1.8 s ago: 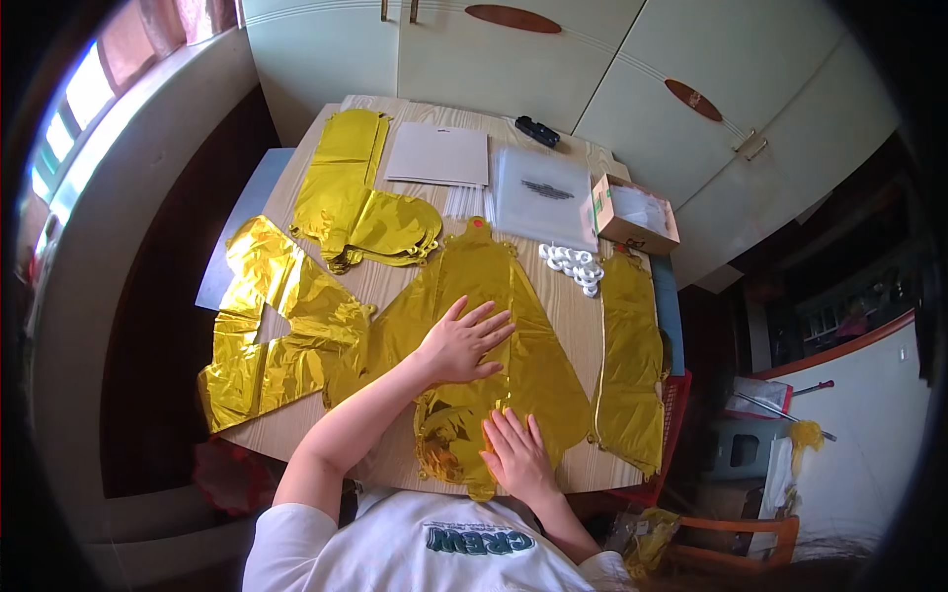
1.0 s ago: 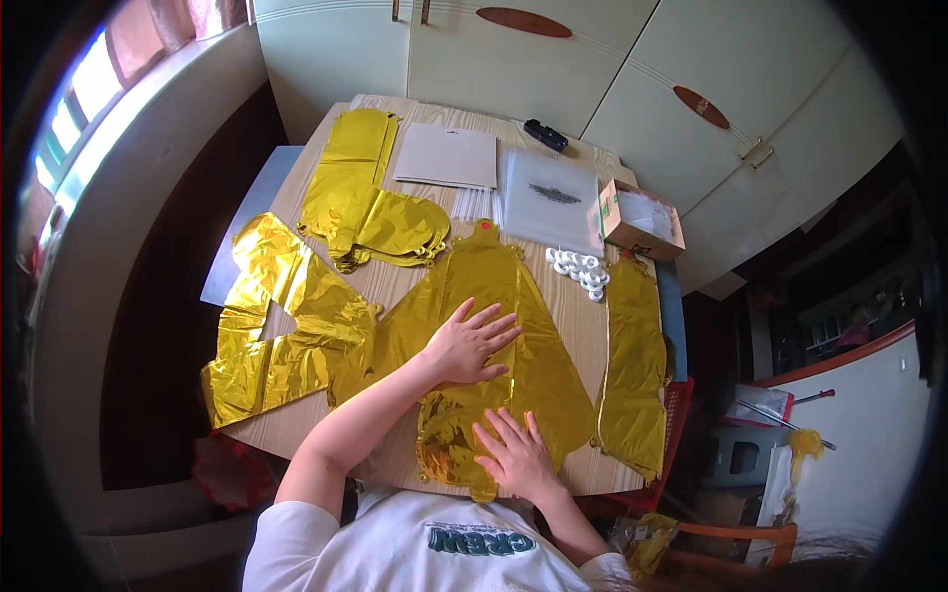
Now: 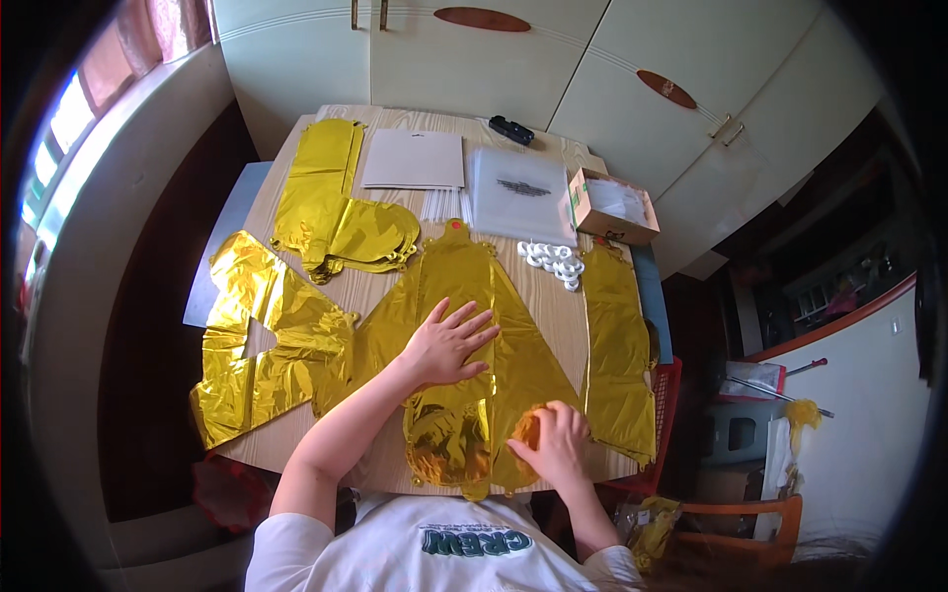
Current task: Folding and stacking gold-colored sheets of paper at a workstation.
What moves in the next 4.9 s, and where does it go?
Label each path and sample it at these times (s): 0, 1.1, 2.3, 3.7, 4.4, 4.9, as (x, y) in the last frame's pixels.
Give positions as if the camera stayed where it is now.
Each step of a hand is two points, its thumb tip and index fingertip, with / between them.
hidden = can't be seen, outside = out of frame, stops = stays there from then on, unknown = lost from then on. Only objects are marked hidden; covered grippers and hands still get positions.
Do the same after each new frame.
right hand: (512, 442)/(538, 415) (463, 467)/(458, 453) (487, 458)/(488, 413) (489, 485)/(487, 398) (493, 430)/(499, 385) (524, 397)/(559, 378)

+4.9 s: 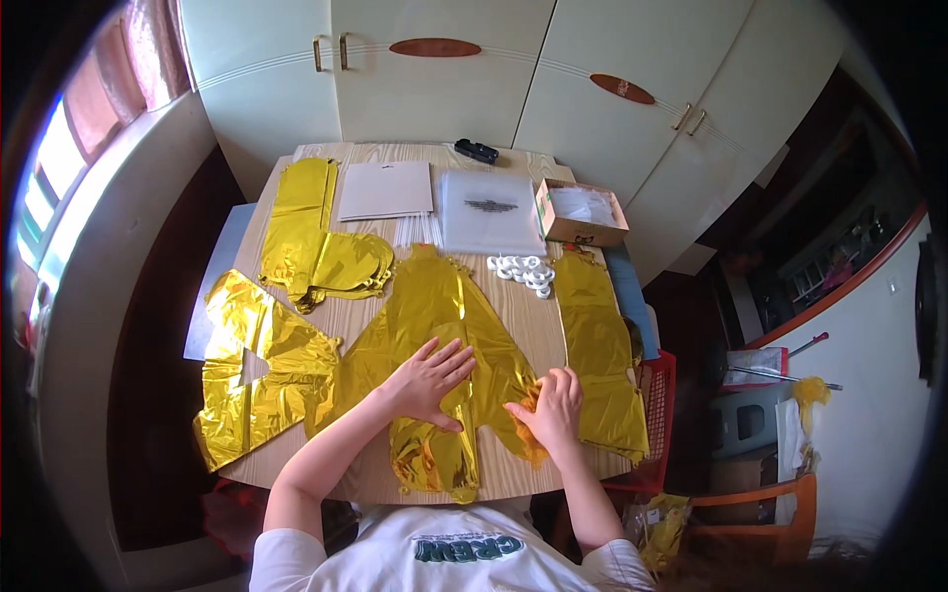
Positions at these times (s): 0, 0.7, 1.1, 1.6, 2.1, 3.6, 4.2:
right hand: (509, 405)/(542, 384) (525, 416)/(557, 402) (533, 415)/(554, 407) (486, 416)/(504, 389) (495, 384)/(498, 359) (473, 391)/(474, 365) (468, 401)/(474, 371)

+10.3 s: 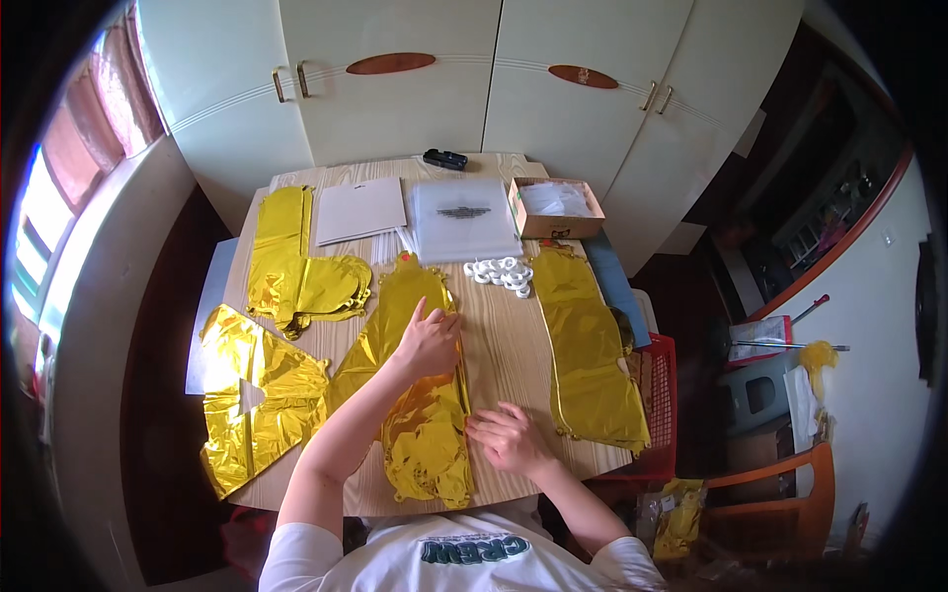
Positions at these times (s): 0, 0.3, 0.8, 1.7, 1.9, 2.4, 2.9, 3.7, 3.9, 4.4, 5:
gold foil balloon sheet: (419, 377) (419, 378) (419, 378) (419, 378) (418, 380) (417, 380) (427, 381) (427, 380) (431, 381) (434, 386) (438, 387)
left hand: (451, 350)/(456, 322) (450, 339)/(454, 311) (462, 374)/(450, 301) (461, 378)/(453, 302) unknown
right hand: (484, 438)/(471, 431) (483, 438)/(470, 430) (484, 438)/(471, 430) (483, 399)/(467, 394) (486, 416)/(473, 413) (490, 437)/(479, 434) (489, 410)/(477, 406) (461, 360)/(466, 333) (462, 365)/(467, 338) (464, 369)/(469, 340) (463, 350)/(468, 322)

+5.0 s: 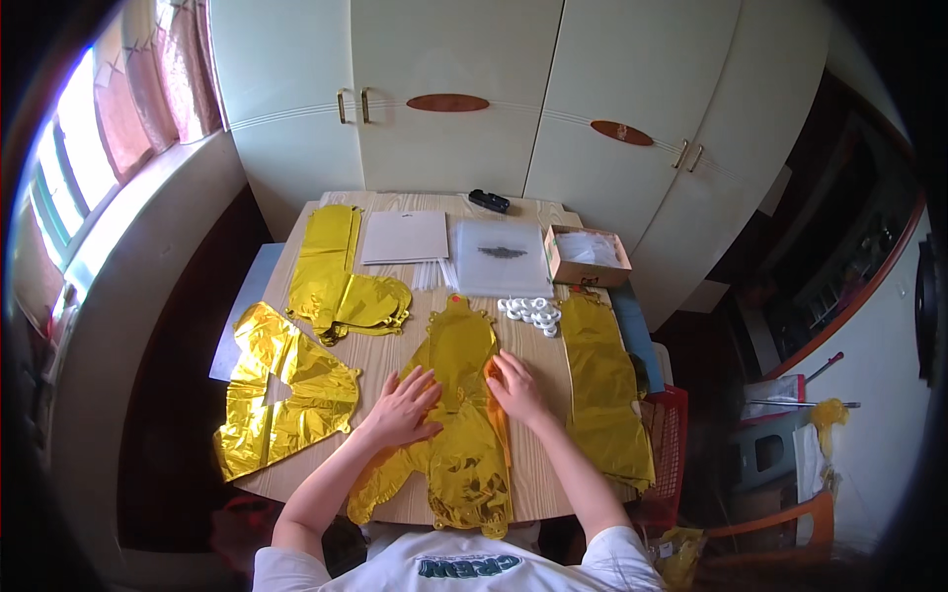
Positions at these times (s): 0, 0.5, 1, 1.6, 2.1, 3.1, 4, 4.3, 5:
left hand: (440, 426)/(436, 383) (444, 429)/(442, 388) (446, 430)/(448, 392) (438, 425)/(436, 393) (429, 437)/(426, 419) (437, 438)/(435, 416) (376, 451)/(359, 429) (366, 478)/(342, 465) (365, 476)/(352, 471)
right hand: (488, 379)/(496, 354) (479, 317)/(473, 300) (490, 318)/(475, 311) (507, 378)/(505, 353) (502, 421)/(506, 394) (493, 429)/(492, 399) (491, 431)/(485, 400) stops

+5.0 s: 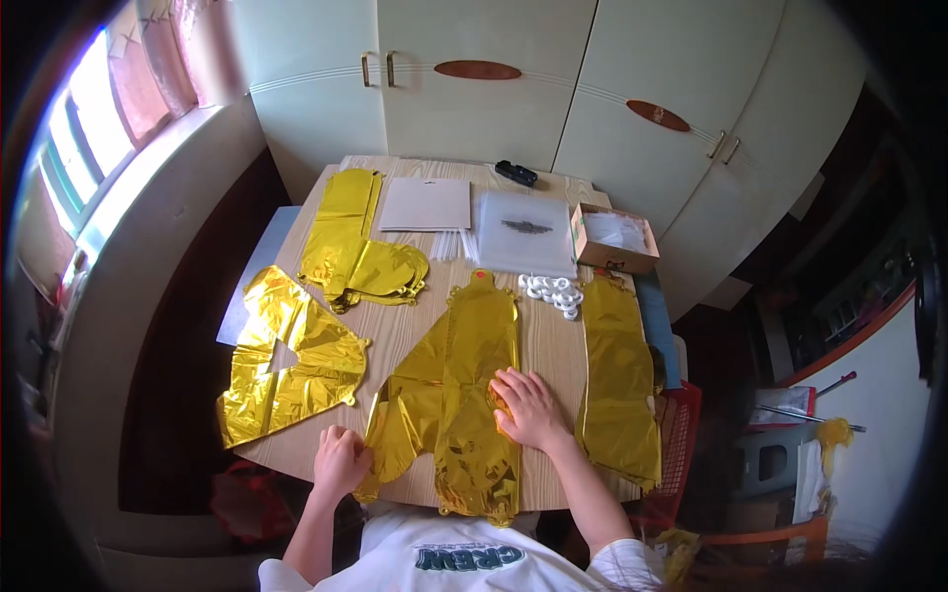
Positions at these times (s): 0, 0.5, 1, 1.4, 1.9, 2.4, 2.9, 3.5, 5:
left hand: (367, 450)/(354, 444) (439, 458)/(419, 401) (482, 444)/(475, 397) (442, 450)/(427, 401) (480, 458)/(477, 415) (462, 410)/(464, 386) (451, 409)/(455, 363) (454, 417)/(463, 371) (456, 423)/(463, 370)
right hand: (497, 412)/(496, 379) (496, 412)/(495, 380) (496, 402)/(491, 382) (448, 396)/(438, 384) (471, 378)/(470, 366) (494, 407)/(495, 403) (499, 410)/(495, 409) (500, 411)/(495, 412) (489, 428)/(478, 410)

